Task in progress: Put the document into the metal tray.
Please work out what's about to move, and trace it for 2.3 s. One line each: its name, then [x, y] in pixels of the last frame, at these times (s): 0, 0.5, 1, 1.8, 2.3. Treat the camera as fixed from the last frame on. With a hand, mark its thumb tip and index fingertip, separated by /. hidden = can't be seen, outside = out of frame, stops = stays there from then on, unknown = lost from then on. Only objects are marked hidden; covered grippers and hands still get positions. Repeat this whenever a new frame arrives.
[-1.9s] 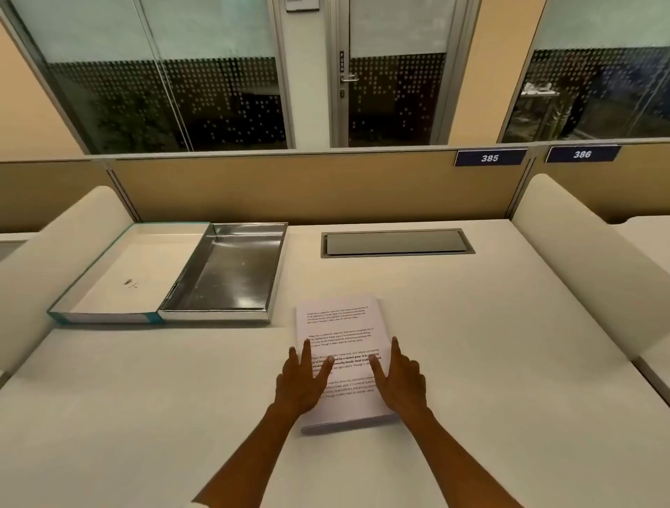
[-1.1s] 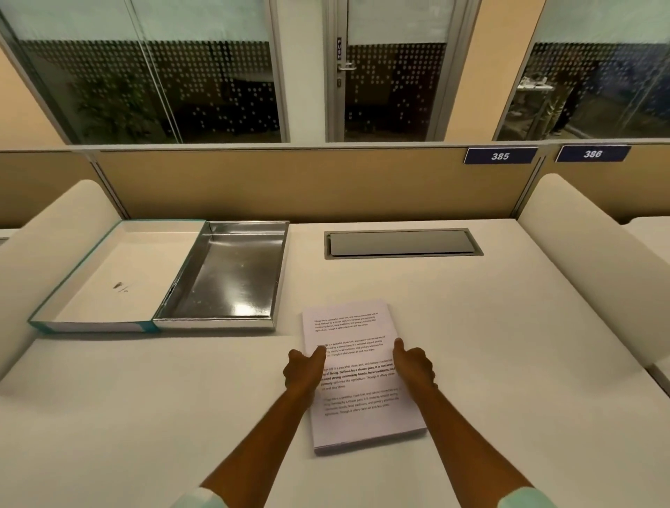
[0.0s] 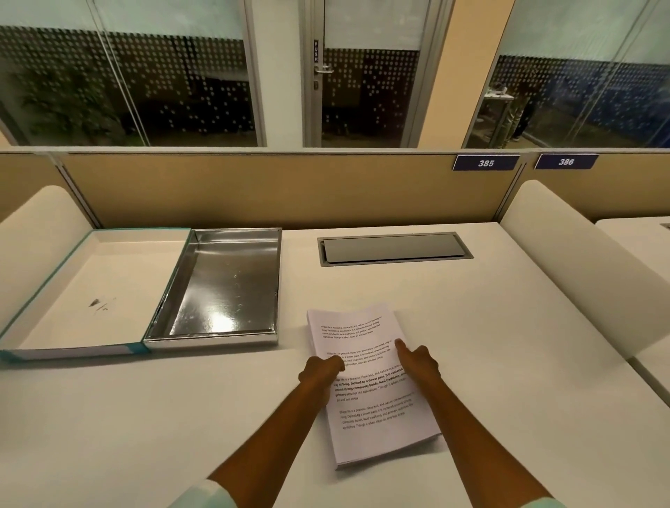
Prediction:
stack of printed white paper: [368, 379] [370, 380] [370, 369] [262, 284] [229, 277]
left hand: [342, 368]/[336, 361] [330, 380]/[325, 376] [331, 371]/[327, 367] [221, 288]/[219, 286] [192, 279]/[188, 277]
right hand: [398, 340]/[416, 353] [406, 360]/[411, 367] [407, 353]/[408, 359] [299, 268]/[304, 272] [263, 259]/[269, 265]

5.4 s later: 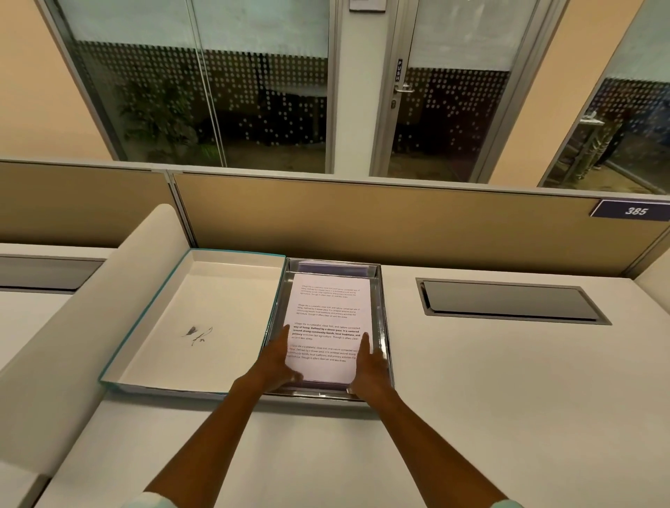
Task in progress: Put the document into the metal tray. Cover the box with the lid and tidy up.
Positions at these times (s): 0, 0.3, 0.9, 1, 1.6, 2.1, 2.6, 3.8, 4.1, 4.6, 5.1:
teal and white box lid: [203, 322] [203, 322] [203, 322] [203, 322] [199, 320] [199, 300] [283, 273] [328, 313] [326, 315] [329, 321] [328, 321]
left hand: [306, 372]/[302, 328] [242, 343]/[237, 340] [144, 399]/[157, 408] [143, 400]/[155, 409] [164, 379]/[165, 375] [184, 355]/[155, 343] [275, 353]/[251, 326] [295, 375]/[266, 346] [283, 374]/[259, 348] [284, 383]/[260, 357] [304, 373]/[284, 341]
right hand: [351, 373]/[368, 332] [314, 379]/[330, 338] [248, 389]/[250, 387] [246, 390]/[244, 389] [240, 394]/[243, 392] [322, 357]/[334, 333] [377, 343]/[399, 309] [371, 364]/[390, 342] [369, 368]/[391, 347] [371, 380]/[391, 356] [354, 373]/[366, 337]

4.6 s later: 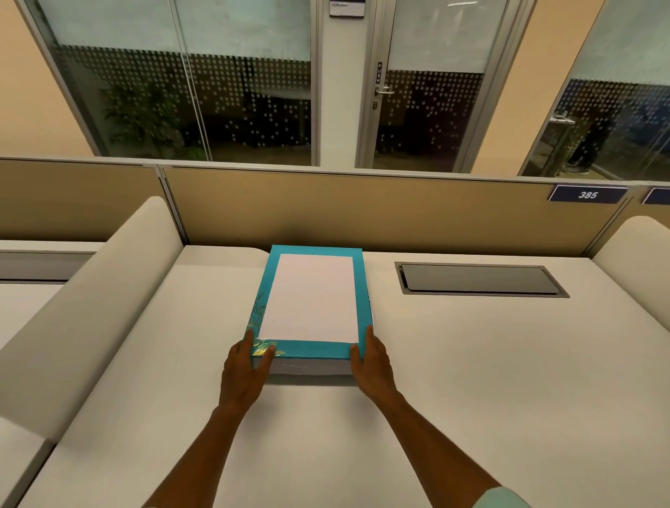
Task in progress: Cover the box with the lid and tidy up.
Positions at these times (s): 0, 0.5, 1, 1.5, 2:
left hand: [272, 350]/[250, 329] [291, 342]/[272, 316] [291, 341]/[272, 323] [294, 324]/[276, 298] [299, 284]/[283, 268]
right hand: [351, 345]/[370, 325] [334, 336]/[347, 310] [326, 344]/[345, 318] [324, 322]/[343, 296] [324, 288]/[343, 268]

